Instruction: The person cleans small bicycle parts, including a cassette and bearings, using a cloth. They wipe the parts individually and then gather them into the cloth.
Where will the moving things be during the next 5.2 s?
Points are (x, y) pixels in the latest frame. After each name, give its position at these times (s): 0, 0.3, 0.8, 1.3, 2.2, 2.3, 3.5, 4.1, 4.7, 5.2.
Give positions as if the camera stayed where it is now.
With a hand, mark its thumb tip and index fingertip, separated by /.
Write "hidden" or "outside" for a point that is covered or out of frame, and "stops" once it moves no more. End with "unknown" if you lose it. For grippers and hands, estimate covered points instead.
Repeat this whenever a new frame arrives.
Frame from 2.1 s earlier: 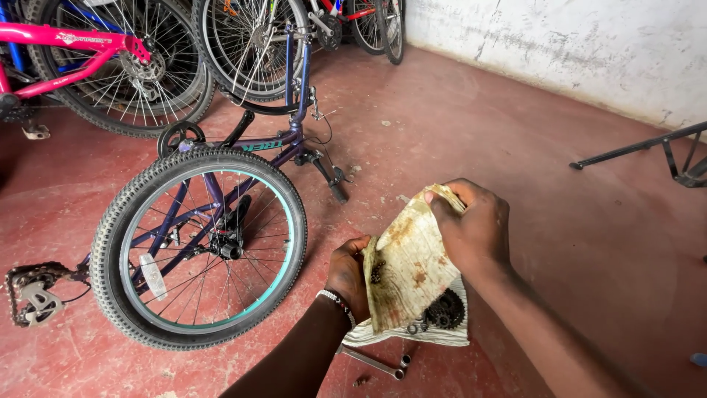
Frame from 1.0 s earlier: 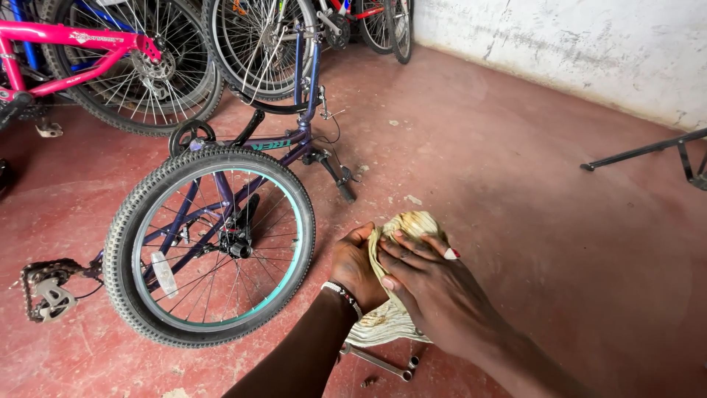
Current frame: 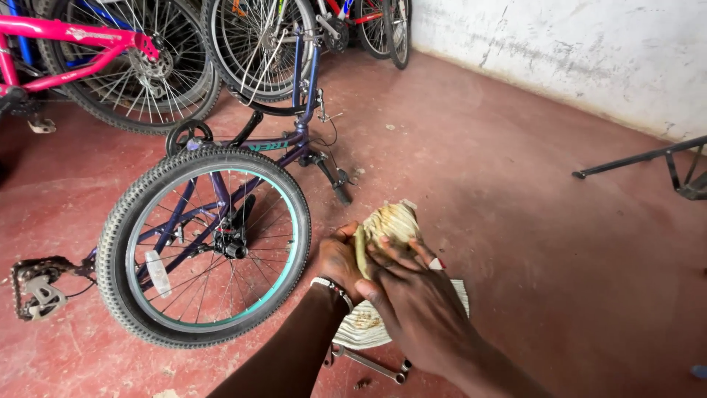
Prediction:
stained yellowish cloth: (387, 232) (393, 223) (388, 228) (393, 255) (402, 236) (399, 232) (394, 235) (409, 245) (407, 254) (400, 261)
bunch of small ball bearings: hidden hidden hidden hidden hidden hidden hidden (383, 255) (387, 269) (388, 277)
left hand: (364, 223)/(388, 221) (367, 225)/(371, 222) (365, 224)/(381, 221) (387, 240)/(397, 239) (369, 226)/(375, 235) (366, 227)/(372, 234) (360, 235)/(369, 232) (369, 222)/(378, 224) (386, 230)/(390, 230) (385, 265)/(388, 260)
right hand: (363, 283)/(364, 254) (370, 270)/(370, 232) (365, 274)/(365, 249) (407, 240)/(397, 236) (369, 299)/(365, 263) (368, 291)/(368, 253) (367, 286)/(369, 252) (458, 245)/(440, 266) (429, 240)/(433, 249) (429, 246)/(439, 236)

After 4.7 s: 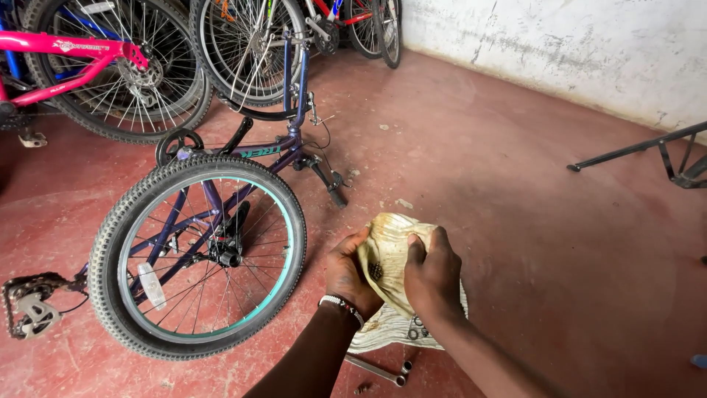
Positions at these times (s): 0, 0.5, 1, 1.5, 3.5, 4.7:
stained yellowish cloth: (395, 254) (392, 261) (388, 263) (398, 283) (372, 313) (372, 313)
bunch of small ball bearings: (376, 270) (380, 277) (388, 275) hidden (377, 338) (377, 338)
silver ring spanner: (372, 368) (372, 368) (372, 368) (372, 368) (381, 384) (507, 366)
flat-handled wrench with dark head: (334, 364) (334, 364) (334, 364) (334, 364) outside (502, 394)
white ribbed cloth: (395, 329) (395, 329) (395, 329) (395, 329) (395, 329) (414, 330)
left hand: (372, 231)/(376, 231) (377, 266)/(379, 261) (376, 265)/(368, 262) (372, 302)/(360, 285) outside (349, 395)/(358, 379)
right hand: (415, 239)/(419, 248) (418, 245)/(428, 234) (433, 252)/(440, 247) (435, 272)/(440, 264) outside (435, 359)/(433, 350)

